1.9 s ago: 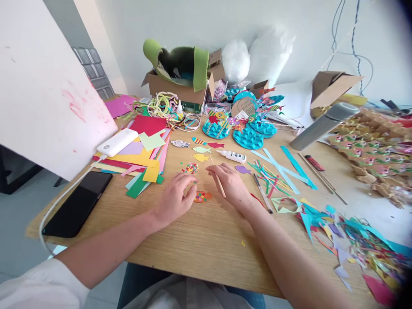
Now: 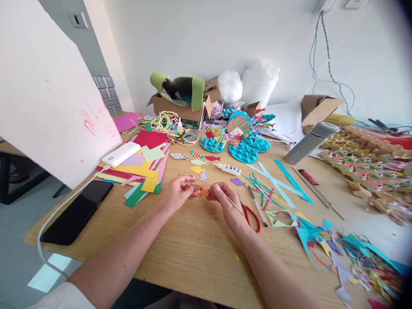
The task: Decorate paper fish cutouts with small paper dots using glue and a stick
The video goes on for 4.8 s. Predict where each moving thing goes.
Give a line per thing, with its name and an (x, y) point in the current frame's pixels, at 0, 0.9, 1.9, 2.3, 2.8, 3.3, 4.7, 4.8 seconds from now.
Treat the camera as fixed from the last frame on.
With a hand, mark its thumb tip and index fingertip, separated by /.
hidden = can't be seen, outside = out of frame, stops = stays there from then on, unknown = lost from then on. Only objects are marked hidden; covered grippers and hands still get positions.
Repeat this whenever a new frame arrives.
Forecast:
thin wooden stick: (232, 203) (225, 205) (224, 205) (224, 205) (224, 205) (224, 204) stops
orange dotted paper fish: (200, 192) (197, 194) (197, 196) (196, 197) (196, 197) (197, 197) (201, 199) (203, 200)
left hand: (198, 189)/(197, 182) (204, 201)/(204, 188) (201, 203)/(205, 190) (201, 202)/(205, 190) (202, 203)/(205, 190) (202, 203)/(206, 190) (202, 199)/(204, 188) (202, 197)/(203, 186)
right hand: (214, 187)/(211, 190) (205, 195)/(207, 191) (203, 197)/(206, 193) (203, 197)/(205, 193) (204, 197)/(205, 192) (204, 197)/(206, 193) (205, 197)/(205, 192) (207, 194)/(206, 191)

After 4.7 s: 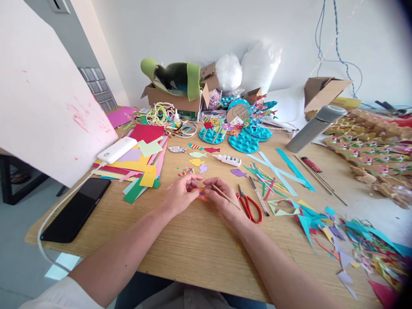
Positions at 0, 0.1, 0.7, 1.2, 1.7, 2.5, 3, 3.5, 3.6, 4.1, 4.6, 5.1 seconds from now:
thin wooden stick: (225, 196) (227, 194) (226, 195) (228, 195) (226, 195) (230, 191) (229, 193) (229, 189) (227, 187) (229, 186) (245, 176) hidden
orange dotted paper fish: (200, 192) (203, 193) (202, 191) (202, 190) (202, 193) (204, 188) (204, 183) (202, 184) (202, 185) (203, 183) (215, 166) (231, 153)
left hand: (202, 192)/(204, 180) (201, 190)/(203, 179) (200, 189)/(201, 178) (200, 191)/(202, 179) (200, 194)/(204, 181) (199, 189)/(198, 176) (199, 185)/(196, 174) (198, 184)/(195, 172) (198, 184)/(195, 173) (195, 183)/(193, 172) (194, 180)/(193, 171) (194, 178)/(192, 170)
right hand: (204, 189)/(205, 185) (207, 187)/(206, 183) (206, 191)/(206, 184) (207, 189)/(208, 182) (203, 190)/(206, 183) (212, 181)/(211, 180) (206, 189)/(209, 182) (209, 183)/(213, 179) (209, 182)/(213, 179) (213, 181)/(215, 178) (227, 163)/(229, 161) (240, 151)/(239, 150)

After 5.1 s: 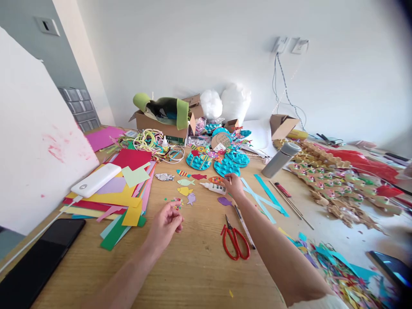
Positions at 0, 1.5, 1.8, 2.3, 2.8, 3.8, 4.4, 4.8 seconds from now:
thin wooden stick: hidden (244, 218) (242, 220) (245, 213) (244, 219) (204, 268) (216, 248) (220, 244)
orange dotted paper fish: (217, 180) (209, 185) stops
left hand: (184, 216)/(182, 204) (149, 194)/(155, 209) (144, 196)/(155, 214) (143, 194)/(152, 210) (142, 194)/(153, 211) (148, 196)/(156, 212) (158, 195)/(150, 184) (158, 196)/(152, 186)
right hand: (225, 179)/(224, 177) (237, 209)/(236, 215) (235, 207)/(234, 217) (233, 207)/(234, 207) (235, 207)/(235, 214) (185, 273)/(186, 262) (205, 238)/(200, 240) (209, 230)/(203, 234)

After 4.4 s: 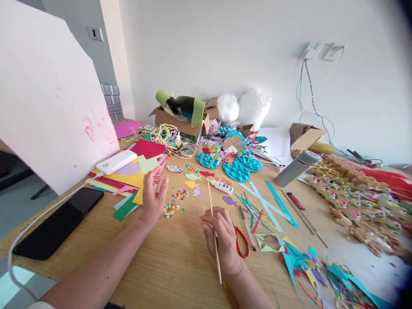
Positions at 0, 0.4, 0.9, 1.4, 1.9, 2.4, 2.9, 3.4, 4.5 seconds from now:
thin wooden stick: (214, 233) (219, 230) (215, 229) (218, 234) (220, 226) (223, 230) (237, 220) hidden (240, 170)
white glue bottle: (223, 186) (223, 186) (223, 186) (223, 186) (223, 186) (223, 186) (223, 186) (221, 185) (229, 176)
left hand: (167, 178)/(162, 168) (167, 179)/(163, 170) (167, 179)/(163, 170) (168, 179)/(168, 176) (168, 178)/(168, 179) (164, 178)/(166, 187) (177, 188)/(177, 192) (175, 187)/(177, 192) (180, 190)/(180, 193)
right hand: (205, 223)/(201, 222) (210, 217)/(204, 219) (202, 219)/(202, 222) (205, 223)/(205, 230) (210, 220)/(209, 226) (212, 219)/(211, 225) (224, 207)/(222, 210) (223, 189)/(222, 182) (232, 178)/(231, 174)

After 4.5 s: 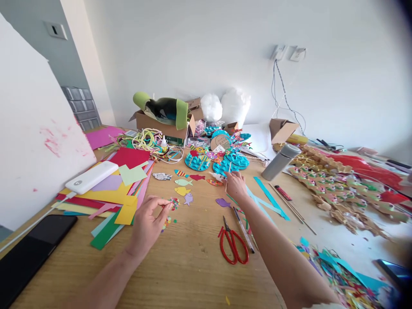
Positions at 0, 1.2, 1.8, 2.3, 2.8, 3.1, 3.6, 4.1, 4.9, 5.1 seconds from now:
thin wooden stick: (230, 170) (226, 187) (257, 224) (185, 292) (229, 258) (239, 247) (221, 227) (216, 214) (222, 235) (213, 226)
dark purple paper fish: (223, 203) (223, 203) (223, 203) (223, 203) (223, 203) (223, 203) (223, 203) (211, 209) (193, 242) (195, 242)
left hand: (169, 203)/(169, 206) (168, 203)/(168, 207) (160, 205)/(167, 211) (174, 259)/(189, 227) (150, 209)/(160, 215) (149, 197)/(157, 207) (154, 199)/(149, 182) (156, 201)/(153, 186) (177, 232)/(188, 237) (180, 247)/(194, 249)
right hand: (223, 179)/(221, 175) (218, 184)/(213, 185) (238, 209)/(233, 206) (154, 304)/(162, 272) (208, 261)/(210, 252) (233, 251)/(224, 241) (212, 227)/(209, 226) (214, 220)/(209, 217) (210, 233)/(208, 223) (208, 225)/(208, 224)

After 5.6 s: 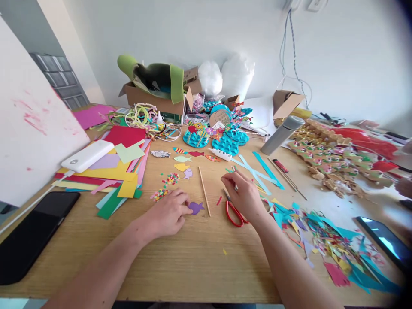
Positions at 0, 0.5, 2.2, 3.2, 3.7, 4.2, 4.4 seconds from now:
left hand: (181, 215)/(194, 216) (179, 211)/(193, 216) (321, 294)/(308, 287) unknown
right hand: (222, 181)/(218, 183) (207, 213)/(197, 217) (247, 135)/(243, 138) (227, 144)/(226, 150) (230, 148)/(225, 146) (228, 156)/(221, 153) (207, 181)/(204, 179)

